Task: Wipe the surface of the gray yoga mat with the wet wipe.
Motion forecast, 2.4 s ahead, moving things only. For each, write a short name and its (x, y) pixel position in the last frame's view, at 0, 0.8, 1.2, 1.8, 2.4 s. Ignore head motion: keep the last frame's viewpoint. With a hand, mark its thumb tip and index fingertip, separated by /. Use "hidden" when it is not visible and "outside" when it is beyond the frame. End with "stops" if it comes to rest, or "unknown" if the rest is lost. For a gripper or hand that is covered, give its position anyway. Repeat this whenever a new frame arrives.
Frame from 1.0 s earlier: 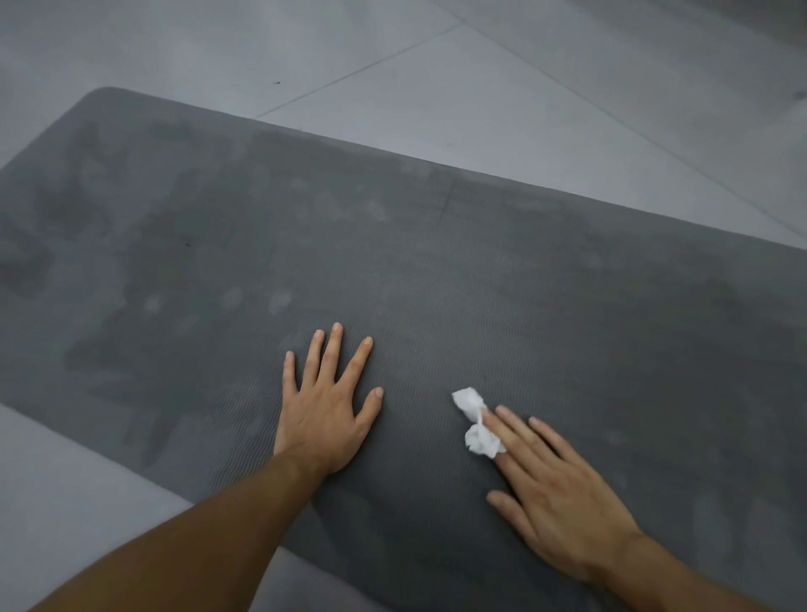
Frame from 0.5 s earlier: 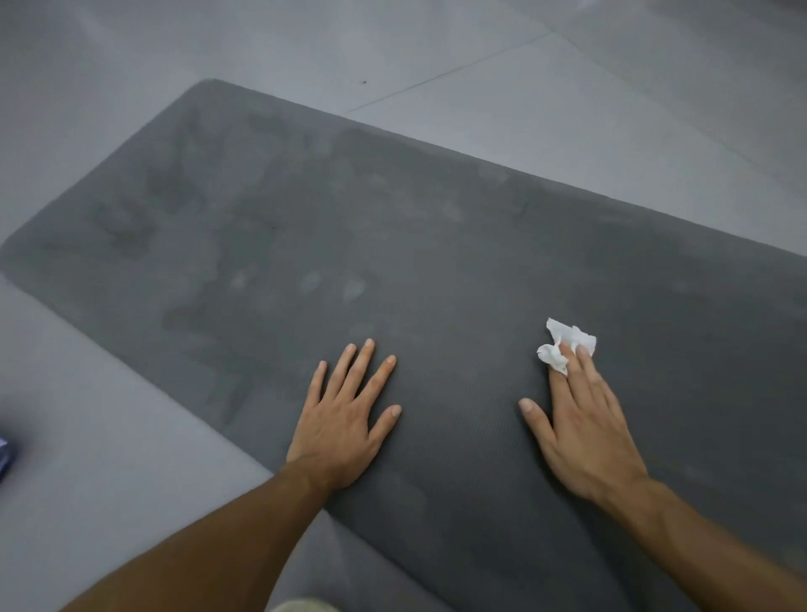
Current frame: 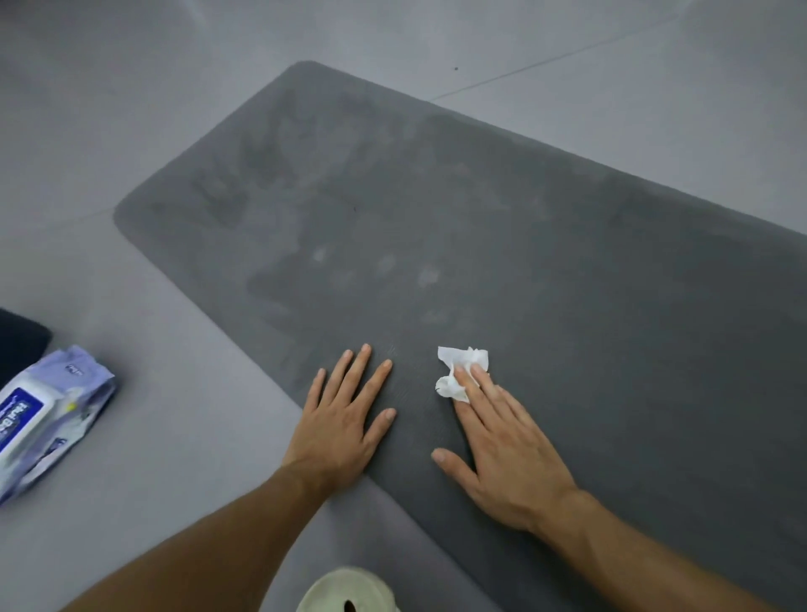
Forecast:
crumpled white wet wipe: (460, 372) (373, 290) (272, 217) (35, 136) outside
left hand: (390, 405)/(384, 357) (368, 311)/(372, 277) (254, 235)/(265, 219) (46, 161)/(28, 140) outside
right hand: (436, 445)/(453, 384) (376, 300)/(378, 258) (277, 226)/(261, 217) (43, 146)/(31, 139) outside

